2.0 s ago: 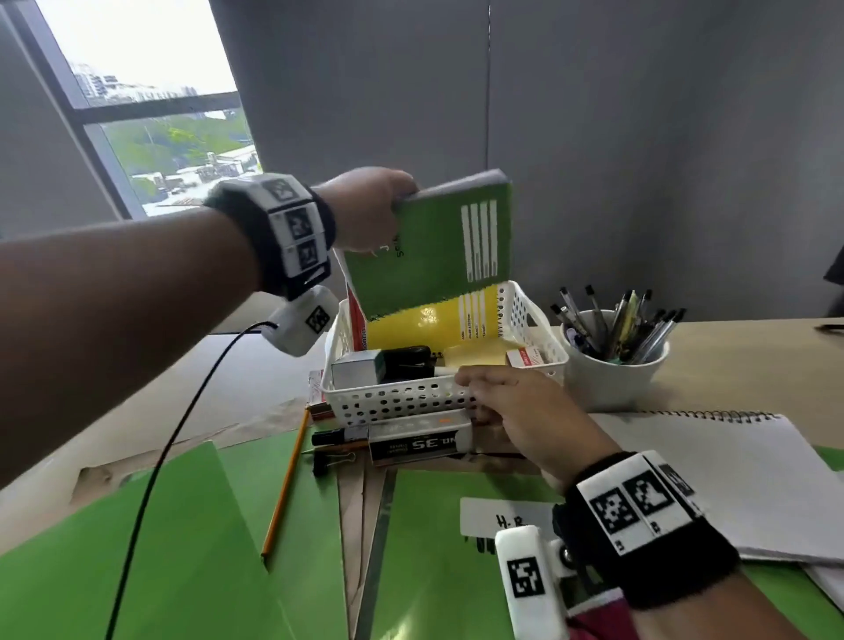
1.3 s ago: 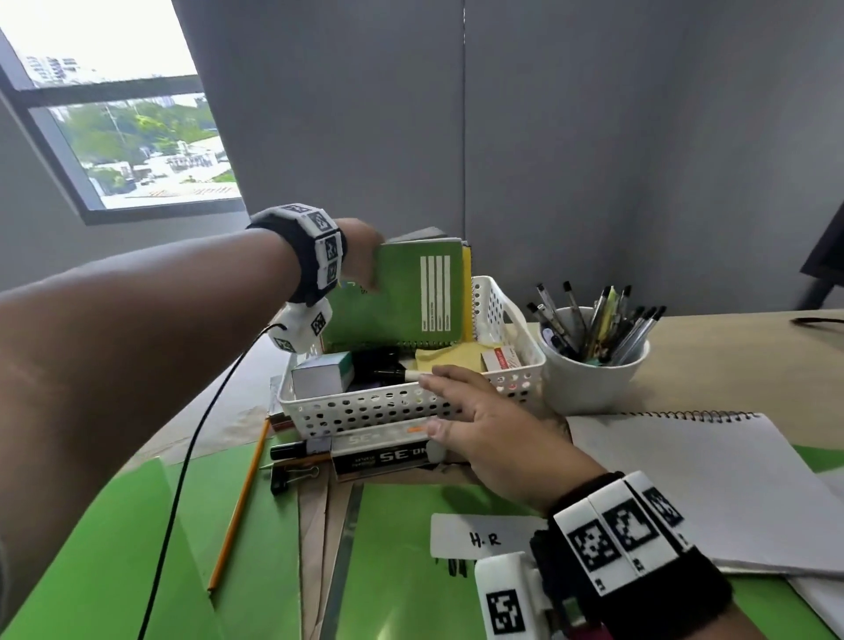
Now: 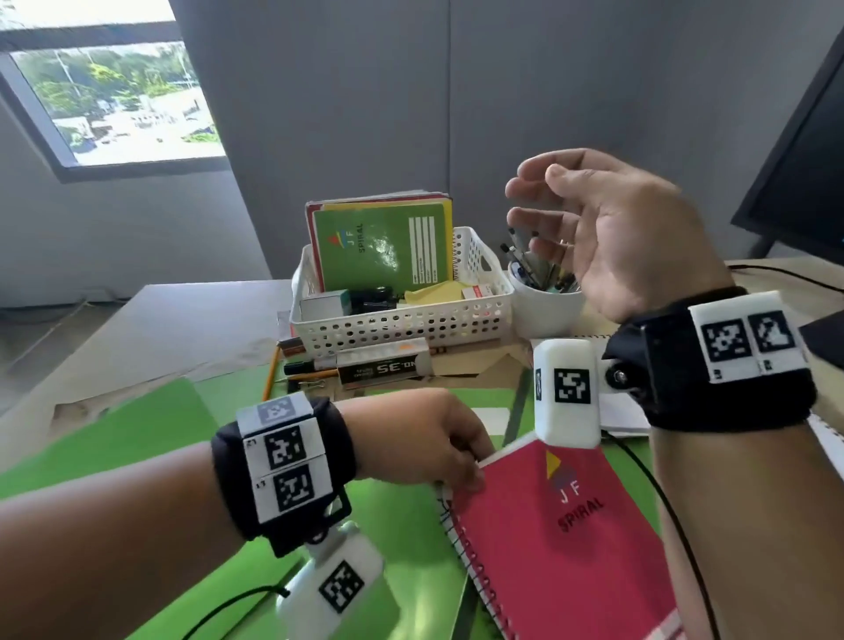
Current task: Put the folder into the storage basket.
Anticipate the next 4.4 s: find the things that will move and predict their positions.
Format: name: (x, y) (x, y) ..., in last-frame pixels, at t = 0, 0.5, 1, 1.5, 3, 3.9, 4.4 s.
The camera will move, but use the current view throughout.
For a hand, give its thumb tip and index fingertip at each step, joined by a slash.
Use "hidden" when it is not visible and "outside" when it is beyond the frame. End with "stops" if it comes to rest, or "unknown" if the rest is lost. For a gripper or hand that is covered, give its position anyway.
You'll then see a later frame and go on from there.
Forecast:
bright pink spiral notebook: (561, 544) (412, 317) (393, 172) (389, 239) (396, 248) stops
light pink spiral notebook: (620, 412) (620, 412) (620, 412) (620, 412) (620, 412) (577, 404) (602, 409)
left hand: (484, 480)/(491, 479) (313, 332)/(319, 324) (343, 140)/(334, 152) (362, 220)/(350, 225) (391, 236)/(394, 237) (362, 364)/(385, 360) (359, 363)/(384, 359)
right hand: (552, 178)/(524, 177) (483, 301)/(480, 285) (457, 186)/(485, 175) (436, 303)/(431, 308) (448, 255)/(445, 257) (588, 433)/(536, 398) (593, 439)/(552, 386)

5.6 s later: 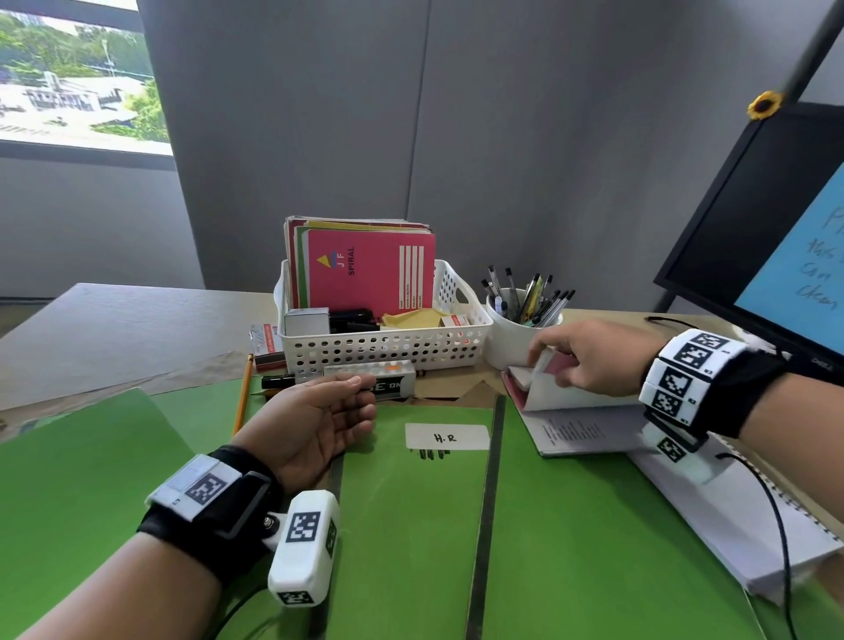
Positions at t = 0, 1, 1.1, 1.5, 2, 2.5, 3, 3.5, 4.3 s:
light pink spiral notebook: (578, 406) (482, 396) (472, 395) (411, 361) (389, 254) (388, 167) (381, 267) (383, 265) (383, 260)
left hand: (359, 381)/(377, 380) (435, 429)/(437, 423) (421, 425)/(431, 420) (368, 350)/(391, 336) (359, 343)/(333, 297) (331, 180)/(348, 168) (354, 264)/(368, 208) (363, 267)/(354, 236) (424, 298)/(409, 300)
right hand: (556, 377)/(530, 363) (448, 264)/(457, 272) (434, 247)/(443, 229) (435, 352)/(426, 295) (467, 264)/(463, 254) (447, 326)/(443, 321) (438, 332)/(443, 324) (441, 337)/(444, 331) (465, 313)/(462, 306)

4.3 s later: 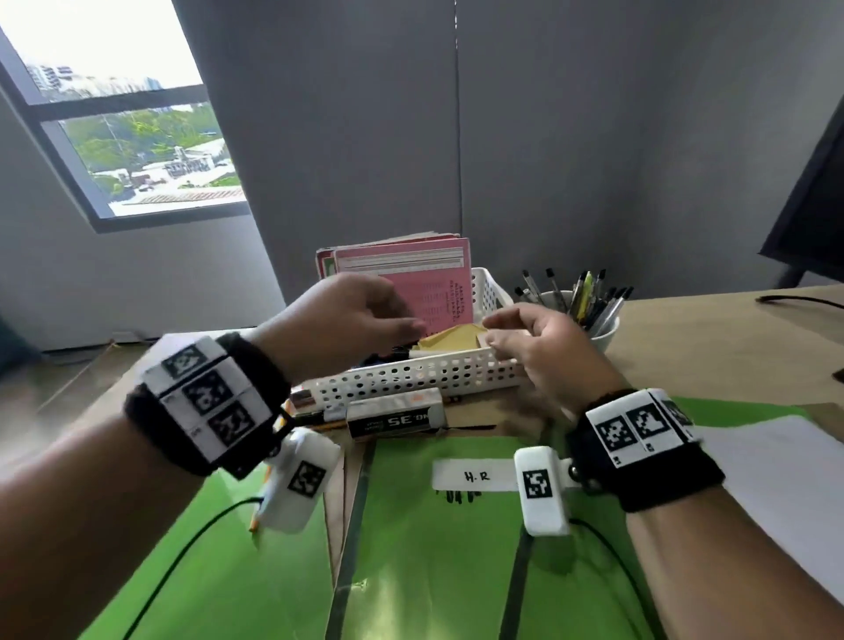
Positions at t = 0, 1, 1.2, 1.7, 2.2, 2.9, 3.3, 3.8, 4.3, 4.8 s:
orange spiral notebook: (778, 488) (842, 590) (689, 568) (442, 528) (456, 401) (389, 423) (403, 425) (397, 417) (400, 371) (458, 381)
left hand: (426, 329)/(411, 333) (408, 438)/(432, 432) (423, 438)/(442, 431) (410, 451)/(429, 441) (386, 419)/(378, 382) (390, 421)/(384, 387) (396, 426)/(390, 390) (390, 423)/(385, 384) (279, 385)/(412, 369) (350, 386)/(402, 372)
right hand: (485, 335)/(481, 328) (745, 453)/(768, 463) (694, 441)/(733, 462) (504, 547)/(521, 378) (533, 384)/(523, 368) (441, 466)/(444, 374) (470, 441)/(457, 365) (466, 439)/(480, 341) (468, 375)/(445, 324) (515, 356)/(496, 326)

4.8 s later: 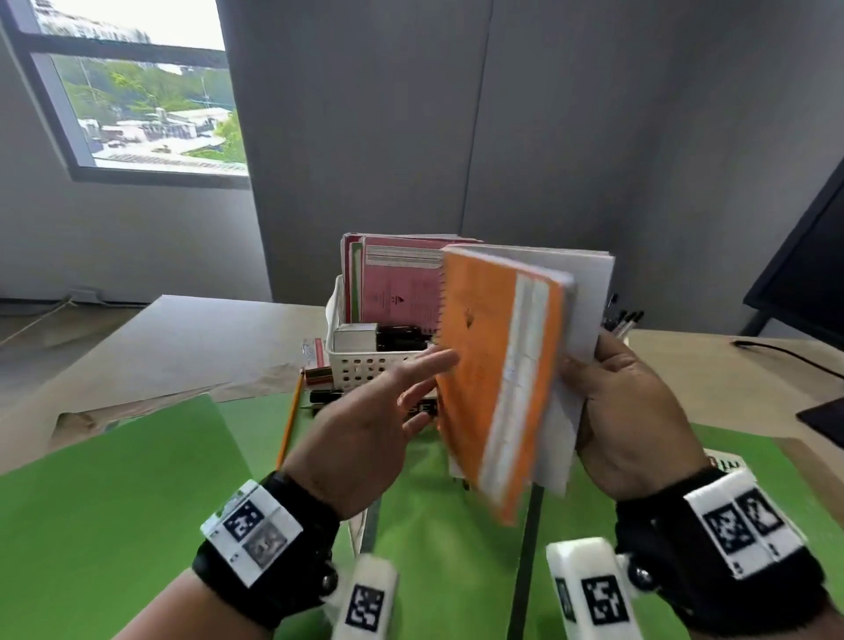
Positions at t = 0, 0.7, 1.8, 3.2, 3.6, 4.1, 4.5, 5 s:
orange spiral notebook: (508, 369) (382, 247) (445, 277) (455, 276) stops
No. 35 staple box: (412, 399) (412, 399) (412, 399) (412, 399) (434, 412) (454, 296) (463, 342) (466, 336)
marker and pencil bunch: (326, 399) (326, 399) (326, 399) (326, 399) (326, 399) (326, 399) (326, 399) (402, 417)
left hand: (400, 363)/(446, 357) (353, 272)/(355, 239) (431, 270)/(423, 251) (419, 312)/(413, 312) (416, 418)/(433, 392) (447, 294)/(469, 269) (442, 340)/(463, 338) (380, 404)/(378, 405)
right hand: (554, 356)/(540, 326) (485, 350)/(471, 338) (469, 378)/(473, 352) (471, 382)/(470, 352) (502, 395)/(473, 351) (503, 394)/(486, 357) stops

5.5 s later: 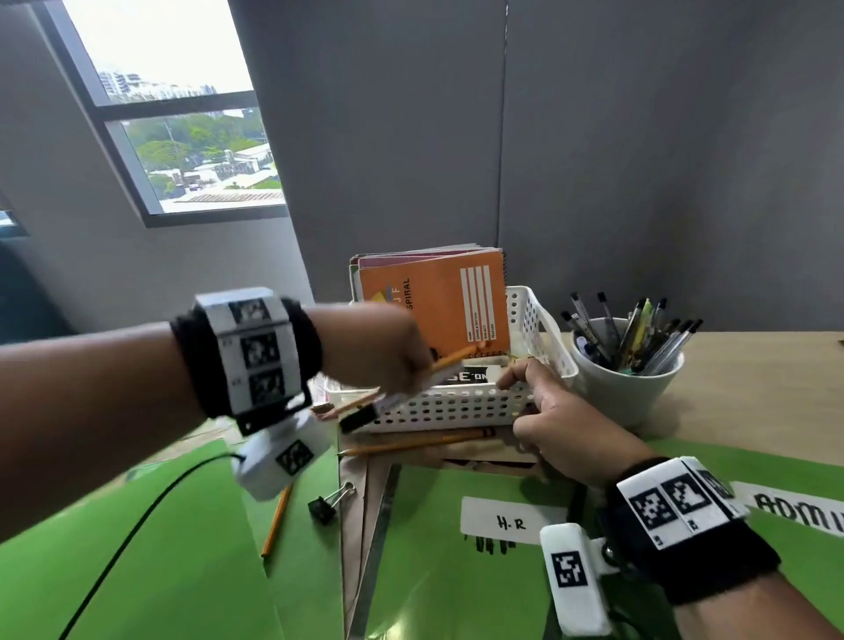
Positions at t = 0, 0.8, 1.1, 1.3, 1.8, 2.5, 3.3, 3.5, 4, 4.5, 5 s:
marker and pencil bunch: (406, 385) (454, 336) (463, 335) (469, 356) hidden hidden hidden hidden hidden hidden hidden
orange pencil: (415, 442) (415, 442) (415, 442) (415, 442) (415, 442) (458, 368) (455, 339) (452, 361) stops
orange pencil: (278, 517) (278, 517) (278, 517) (278, 517) (278, 517) (278, 517) (278, 517) (278, 517) (283, 486) (364, 302) (410, 329)
left hand: (412, 373)/(408, 392) (458, 338)/(455, 338) (455, 341)/(452, 337) (465, 342)/(469, 332) (424, 438)/(393, 427) (414, 330)/(406, 339) (422, 331)/(412, 335) (435, 338)/(417, 339) (300, 475)/(267, 480) (361, 304)/(361, 310) (349, 304)/(330, 305)
right hand: (519, 432)/(496, 390) (514, 432)/(495, 388) (513, 431)/(495, 389) (514, 433)/(496, 389) (517, 437)/(495, 392) (519, 439)/(497, 392) (514, 439)/(483, 384) (514, 439)/(473, 388) stops

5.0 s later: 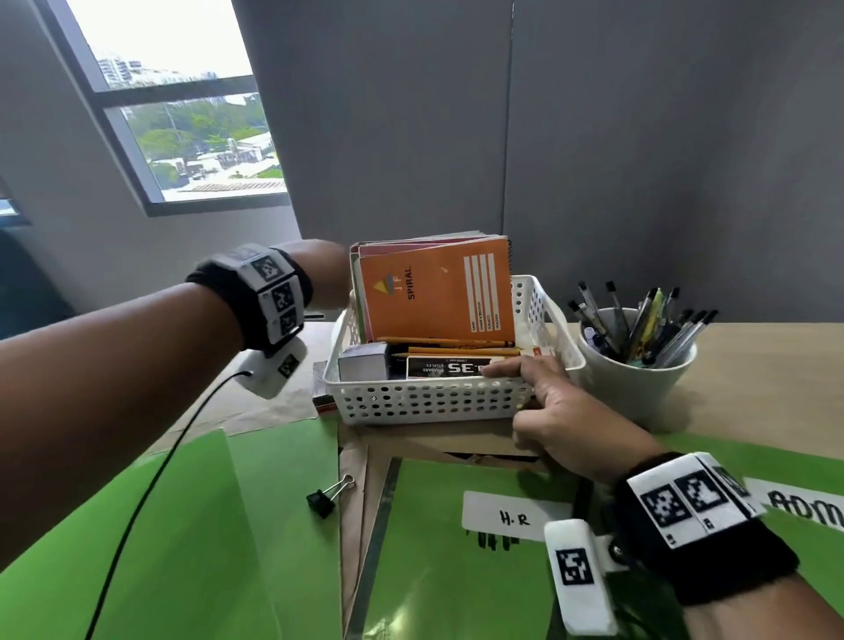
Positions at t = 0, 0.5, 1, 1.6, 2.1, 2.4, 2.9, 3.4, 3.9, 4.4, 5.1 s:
orange spiral notebook: (437, 293) (437, 293) (437, 293) (437, 293) (437, 293) (437, 293) (437, 293) (437, 293) (437, 293) (437, 293) (362, 280)
orange pencil: (413, 318) (448, 339) stops
small red and white box: (323, 389) (325, 396) (485, 302) (536, 348) stops
black binder clip: (326, 499) (326, 499) (326, 499) (326, 499) (386, 391) hidden hidden hidden hidden hidden hidden
plain green folder with dark spine: (653, 610) (653, 610) (653, 610) (653, 610) (653, 610) (653, 610) (653, 610) outside (508, 478) (73, 175) (395, 144)
left hand: (349, 293)/(330, 294) (326, 407)/(324, 380) (494, 326)/(485, 288) (394, 447)/(370, 430) (385, 400)/(397, 391) (433, 310)/(428, 291) (419, 439)/(437, 441) (398, 442)/(421, 431) (411, 476)/(447, 426) (186, 274)/(198, 266) (342, 231)/(355, 223)
right hand: (512, 430)/(478, 376) (512, 434)/(477, 377) (545, 376)/(533, 345) (546, 377)/(523, 378) (537, 383)/(519, 393) (541, 382)/(523, 389) (631, 312)/(626, 312) (665, 582)/(649, 472) (452, 339)/(449, 224) (452, 237)/(463, 193) (449, 277)/(456, 254)

